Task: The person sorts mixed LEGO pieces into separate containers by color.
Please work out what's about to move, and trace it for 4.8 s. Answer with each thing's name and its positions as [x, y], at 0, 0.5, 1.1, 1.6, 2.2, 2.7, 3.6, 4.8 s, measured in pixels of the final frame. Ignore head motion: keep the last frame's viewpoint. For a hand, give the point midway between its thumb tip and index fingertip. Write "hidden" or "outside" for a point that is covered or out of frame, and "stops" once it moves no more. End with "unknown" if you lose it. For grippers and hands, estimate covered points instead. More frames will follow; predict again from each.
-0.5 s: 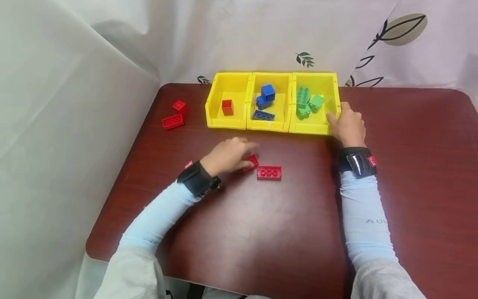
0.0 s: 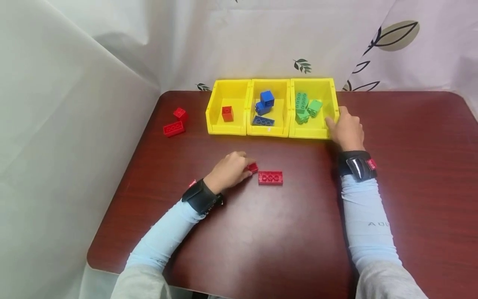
medium red brick: [250, 169] [238, 153] [233, 122] [235, 117] [234, 119] stops
long red brick: [270, 178] [270, 178] [270, 178] [270, 178] [270, 178] [270, 178] [273, 181] [233, 113]
left hand: [256, 169] [244, 154] [235, 118] [238, 117] [237, 119] [260, 150] [279, 184] [236, 118]

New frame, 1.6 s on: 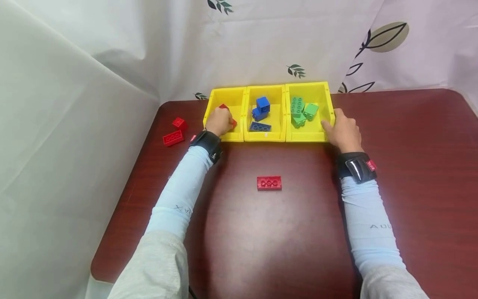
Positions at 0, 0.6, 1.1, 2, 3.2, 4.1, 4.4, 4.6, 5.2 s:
long red brick: [269, 183] [269, 183] [269, 183] [272, 185] [230, 119] hidden hidden hidden hidden
left hand: [235, 123] [234, 125] [256, 155] [277, 188] [232, 124] [241, 111] stops

